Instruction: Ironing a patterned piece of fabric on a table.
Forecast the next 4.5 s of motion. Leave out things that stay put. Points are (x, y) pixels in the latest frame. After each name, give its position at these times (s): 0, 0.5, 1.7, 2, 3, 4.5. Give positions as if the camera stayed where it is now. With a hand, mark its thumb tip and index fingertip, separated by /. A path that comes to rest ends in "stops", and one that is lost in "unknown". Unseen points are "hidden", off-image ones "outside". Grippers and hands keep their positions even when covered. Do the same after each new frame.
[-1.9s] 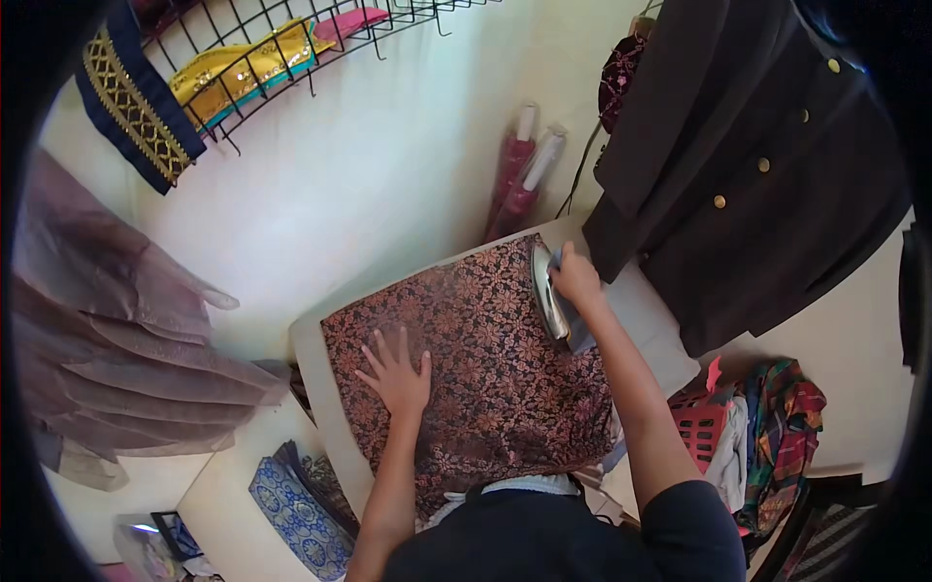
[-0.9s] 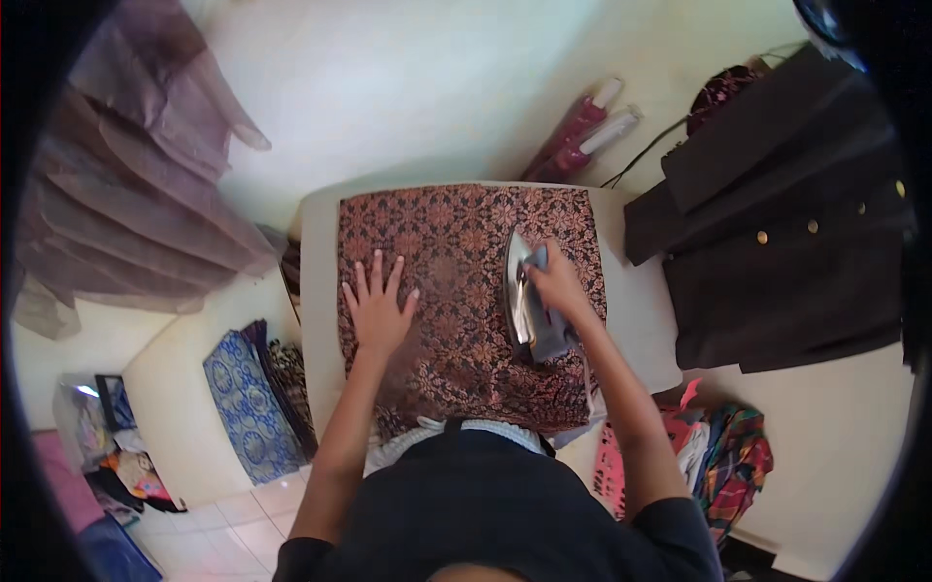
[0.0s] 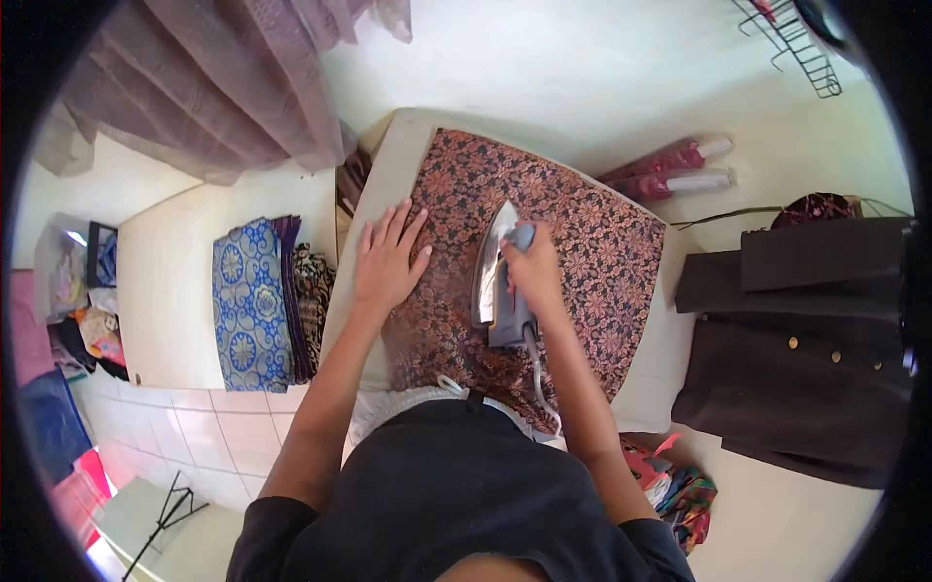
blue and silver clothes iron: (504, 279) (497, 228) (433, 198) (474, 267) (574, 315) (635, 272)
left hand: (426, 249)/(421, 213) (415, 242)/(415, 214) (403, 236)/(403, 211) (398, 233)/(396, 211) (469, 241)/(465, 206) (466, 242)/(466, 209)
right hand: (505, 243)/(520, 231) (501, 182)/(519, 178) (429, 150)/(446, 145) (466, 236)/(484, 220) (585, 288)/(600, 277) (647, 242)/(662, 239)

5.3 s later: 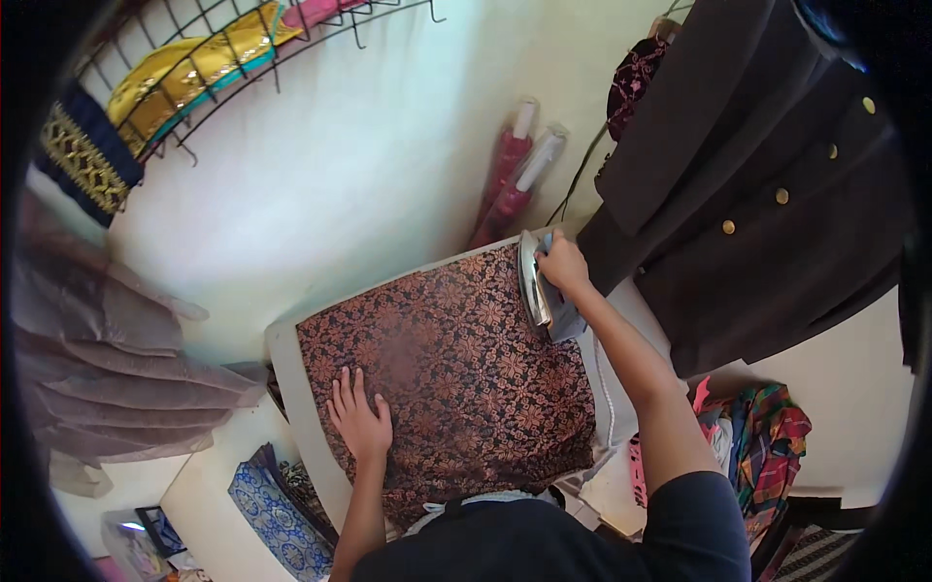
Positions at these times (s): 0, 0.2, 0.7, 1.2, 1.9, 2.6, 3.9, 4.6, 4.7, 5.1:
blue and silver clothes iron: (548, 287) (551, 323) (516, 362) (503, 349) (501, 320) (438, 324) (374, 402) (364, 416) (347, 404) (361, 399)
left hand: (374, 397)/(355, 372) (377, 395)/(360, 371) (375, 398)/(355, 374) (375, 395)/(358, 372) (379, 395)/(360, 370) (364, 402)/(346, 377) (342, 416)/(322, 394) (315, 426)/(308, 402) (313, 428)/(306, 402) (328, 419)/(311, 399)
right hand: (536, 255)/(554, 242) (539, 293)/(555, 281) (501, 339)/(515, 320) (485, 319)/(497, 301) (487, 287)/(502, 269) (416, 295)/(425, 271) (345, 377)/(358, 356) (332, 393)/(349, 371) (316, 378)/(333, 357) (334, 377)/(342, 354)

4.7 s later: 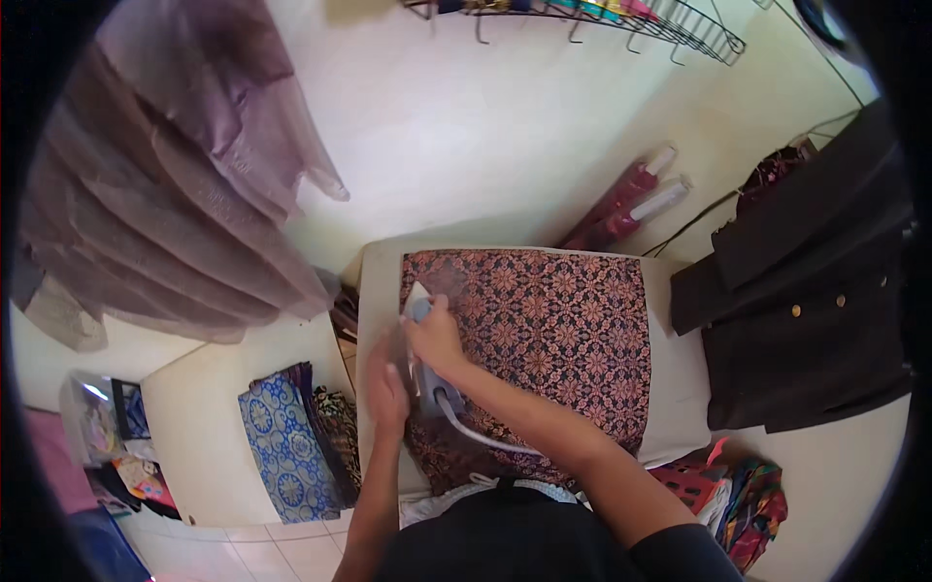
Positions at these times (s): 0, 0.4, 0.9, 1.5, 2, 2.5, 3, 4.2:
blue and silver clothes iron: (428, 349) (443, 349) (497, 317) (565, 373) (574, 300) (610, 380) (601, 297) (602, 403)
left hand: (393, 362)/(388, 333) (404, 358)/(389, 333) (464, 344)/(459, 317) (460, 343)/(455, 314) unknown
right hand: (407, 314)/(431, 299) (426, 319)/(440, 300) (493, 283)/(507, 264) (562, 348)/(580, 328) (572, 269)/(583, 252) (609, 357)/(621, 338) (599, 268)/(611, 255) (598, 383)/(613, 366)

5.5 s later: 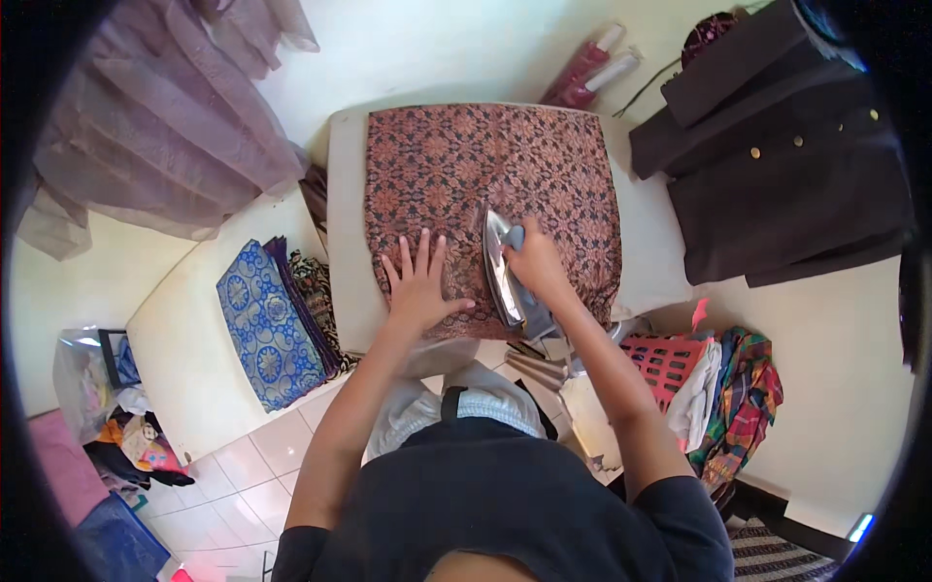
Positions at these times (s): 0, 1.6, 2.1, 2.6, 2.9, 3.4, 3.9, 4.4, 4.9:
blue and silver clothes iron: (513, 272) (431, 284) (480, 222) (544, 249) (559, 224) (602, 200) (577, 187) (554, 215) (536, 176)
left hand: (471, 305)/(443, 242) (396, 277)/(375, 235) (449, 272)/(447, 237) (461, 259)/(444, 237) (515, 258)/(508, 225) (515, 259)/(511, 224) (508, 251)/(484, 220) (444, 224)/(419, 196) (448, 224)/(427, 193)
right hand: (502, 250)/(520, 231) (420, 250)/(431, 228) (479, 192)/(498, 169) (543, 226)/(559, 209) (557, 200)/(572, 182) (602, 174)/(618, 162) (571, 159)/(585, 146) (544, 185)/(560, 169) (527, 147)/(543, 134)

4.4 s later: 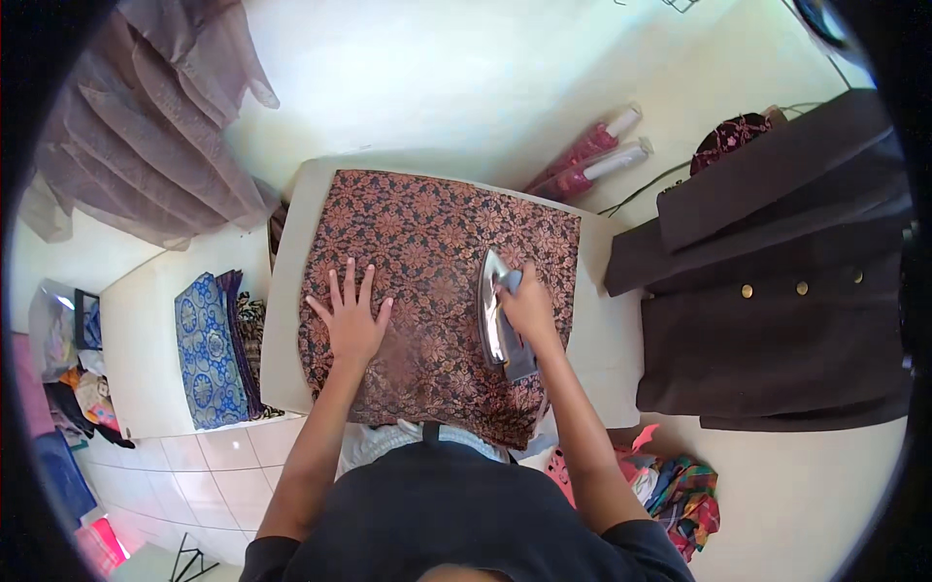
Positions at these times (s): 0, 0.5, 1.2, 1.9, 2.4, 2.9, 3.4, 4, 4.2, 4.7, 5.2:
blue and silver clothes iron: (504, 316) (496, 269) (437, 271) (388, 281) (375, 243) (349, 227) (422, 248) (525, 278) (558, 278) (610, 324) (610, 324)
left hand: (386, 302)/(367, 267) (390, 302)/(375, 265) (371, 308)/(360, 264) (349, 309)/(342, 265) (342, 297)/(325, 257) (344, 301)/(325, 256) (341, 302)/(341, 267) (323, 304)/(336, 284) (311, 311)/(320, 287) (291, 346)/(323, 330) (308, 320)/(316, 311)
right hand: (500, 282)/(524, 266) (495, 236)/(517, 224) (433, 235)/(455, 222) (386, 249)/(413, 230) (371, 211)/(395, 200) (350, 200)/(374, 182) (430, 214)/(449, 199) (527, 249)/(548, 233) (558, 251)/(575, 234) (574, 343)/(565, 318) (546, 393)/(541, 384)

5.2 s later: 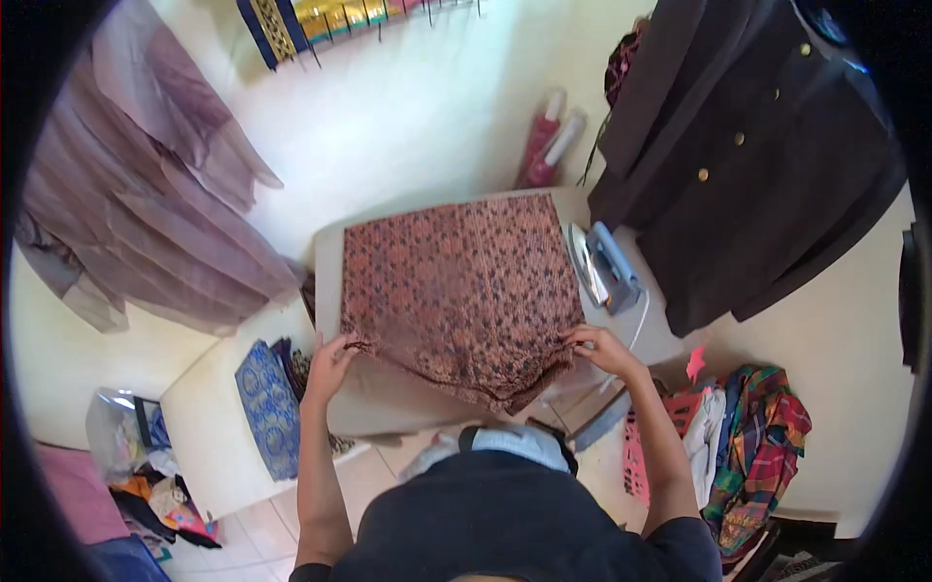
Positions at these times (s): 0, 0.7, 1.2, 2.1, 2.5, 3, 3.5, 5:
blue and silver clothes iron: (606, 268) (606, 268) (606, 268) (599, 270) (548, 245) (512, 258) (529, 255) (499, 258)
black and copper floral fabric: (460, 298) (450, 263) stops
left hand: (350, 350)/(355, 342) (354, 280)/(348, 275) (370, 269)/(355, 252) (508, 297)/(506, 265) (495, 286)/(484, 266) (493, 288)/(483, 258) (500, 288)/(497, 258) (453, 295)/(447, 266)
right hand: (574, 348)/(567, 342) (538, 221)/(541, 209) (531, 228)/(533, 214) (590, 246)/(613, 240) (549, 233)/(569, 221) (510, 246)/(527, 229) (530, 241)/(543, 227) (496, 242)/(513, 223)

